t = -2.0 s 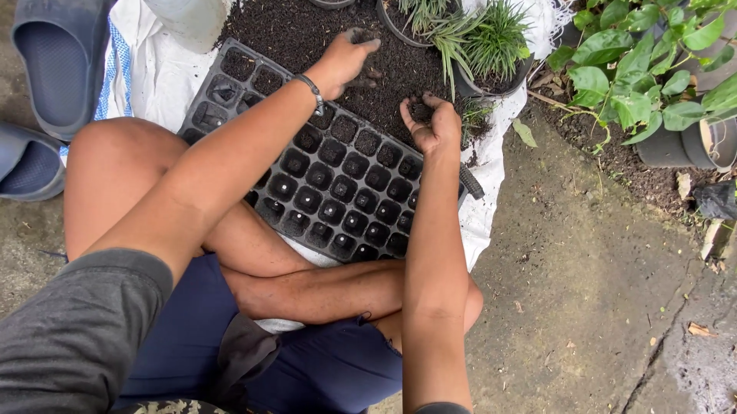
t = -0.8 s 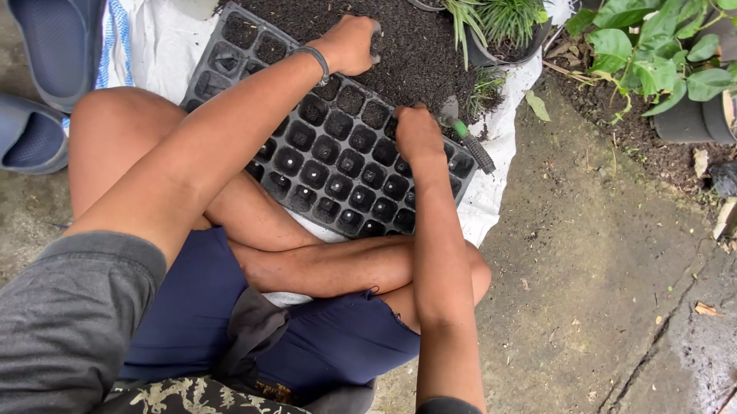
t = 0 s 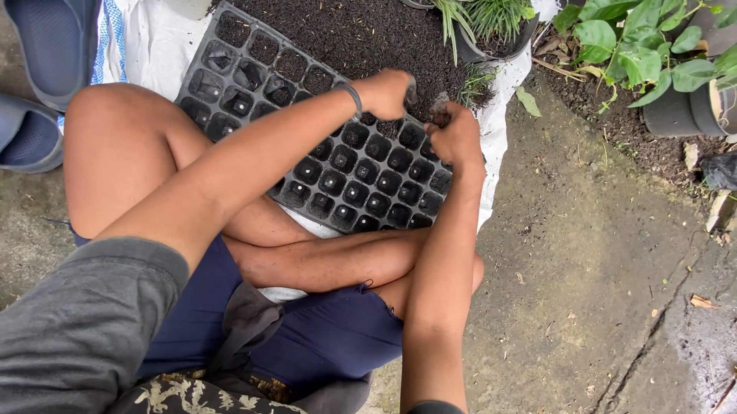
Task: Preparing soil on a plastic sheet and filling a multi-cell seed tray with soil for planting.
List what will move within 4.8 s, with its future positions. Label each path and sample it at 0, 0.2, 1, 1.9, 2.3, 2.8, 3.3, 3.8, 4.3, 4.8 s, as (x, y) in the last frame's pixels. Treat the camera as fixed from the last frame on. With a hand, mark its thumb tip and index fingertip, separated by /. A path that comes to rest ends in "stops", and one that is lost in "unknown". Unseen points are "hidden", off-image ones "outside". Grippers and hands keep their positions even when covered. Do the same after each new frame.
dark potting soil: (420, 112) (436, 119) (409, 131) (373, 53) stops
left hand: (388, 110)/(404, 102) (406, 127)/(410, 117) (379, 130)/(395, 117) (367, 162)/(383, 127) (369, 155)/(387, 125) (379, 153)/(384, 125) (378, 153)/(388, 119) (371, 159)/(382, 129) (368, 150)/(381, 124) (370, 140)/(380, 128)
right hand: (430, 131)/(432, 115) (437, 126)/(439, 119) (431, 141)/(421, 133) (408, 157)/(409, 128) (403, 147)/(407, 129) (399, 146)/(399, 138) (404, 154)/(405, 128) (403, 154)/(401, 126) (401, 158)/(392, 128) (400, 148)/(391, 125)

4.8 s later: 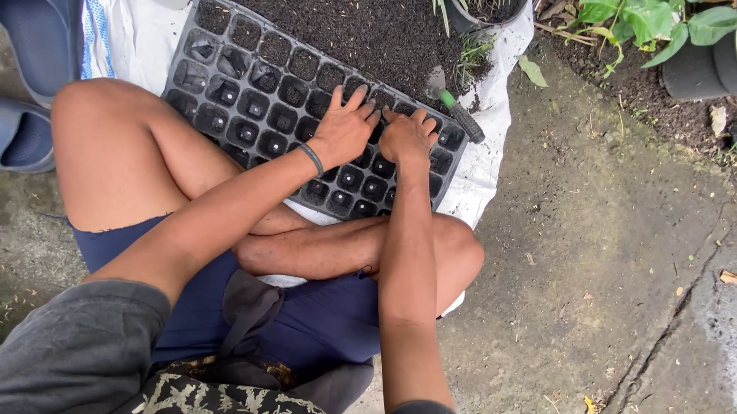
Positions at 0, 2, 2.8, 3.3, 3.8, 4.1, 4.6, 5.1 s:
dark potting soil: (371, 40) (431, 55) (370, 106) (329, 94) (330, 96) (331, 98) (325, 97) (324, 95)
right hand: (397, 131)/(388, 109) (428, 41)/(434, 35) (360, 102)/(369, 97) (332, 101)/(333, 87) (335, 107)/(331, 92) stops

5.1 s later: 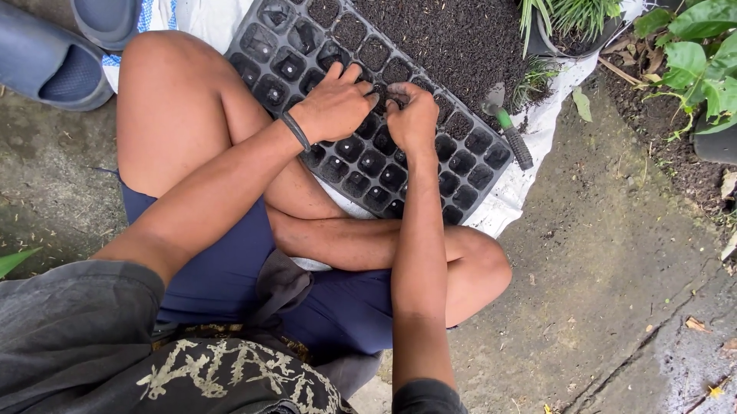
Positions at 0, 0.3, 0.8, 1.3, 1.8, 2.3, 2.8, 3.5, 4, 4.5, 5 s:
dark potting soil: (397, 99) (411, 103) (432, 9) (432, 9) (488, 10) (450, 96) (413, 103) (405, 101) (411, 100) (398, 88) (451, 27)
left hand: (354, 110)/(362, 101) (365, 116)/(366, 105) (363, 109)/(362, 109) (372, 11)/outside outside (386, 37)/(400, 45) (353, 71)/(358, 70) (356, 73)/(361, 71) (344, 69)/(355, 68) (351, 90)/(355, 87) (366, 117)/(384, 95)
right hand: (394, 108)/(390, 89) (411, 117)/(406, 99) (429, 87)/(447, 69) (427, 29)/outside (476, 18)/(486, 6) (432, 97)/(441, 83) (407, 111)/(411, 93) (403, 115)/(403, 95) (409, 113)/(408, 97) (394, 103)/(395, 76) (424, 130)/(407, 96)

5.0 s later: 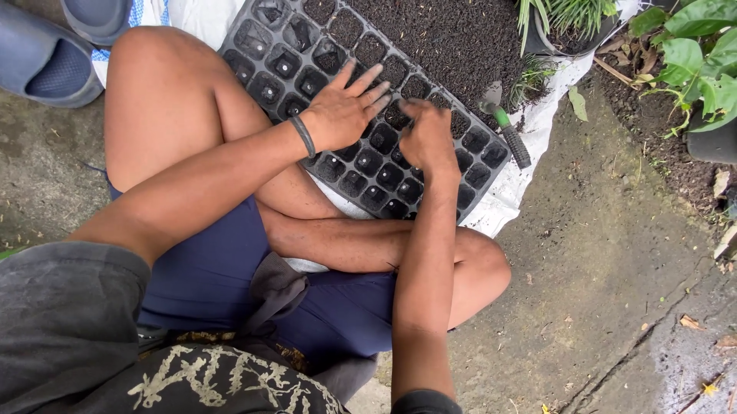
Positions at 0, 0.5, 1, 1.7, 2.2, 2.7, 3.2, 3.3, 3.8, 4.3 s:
dark potting soil: (449, 41) (449, 41) (449, 41) (461, 39) (485, 109) (414, 114) stops
left hand: (361, 124)/(379, 102) (364, 126)/(377, 104) (380, 127)/(383, 120) (369, 83)/(395, 57) (373, 137)/(390, 120) (361, 128)/(374, 114) (361, 124)/(381, 111) (361, 121)/(381, 108) (369, 134)/(381, 124) (364, 126)/(377, 118)
right hand: (420, 137)/(402, 103) (418, 144)/(402, 117) (431, 87)/(454, 71) (457, 53)/(463, 38) (467, 98)/(480, 94) (403, 115)/(408, 103) (404, 121)/(405, 108) stops

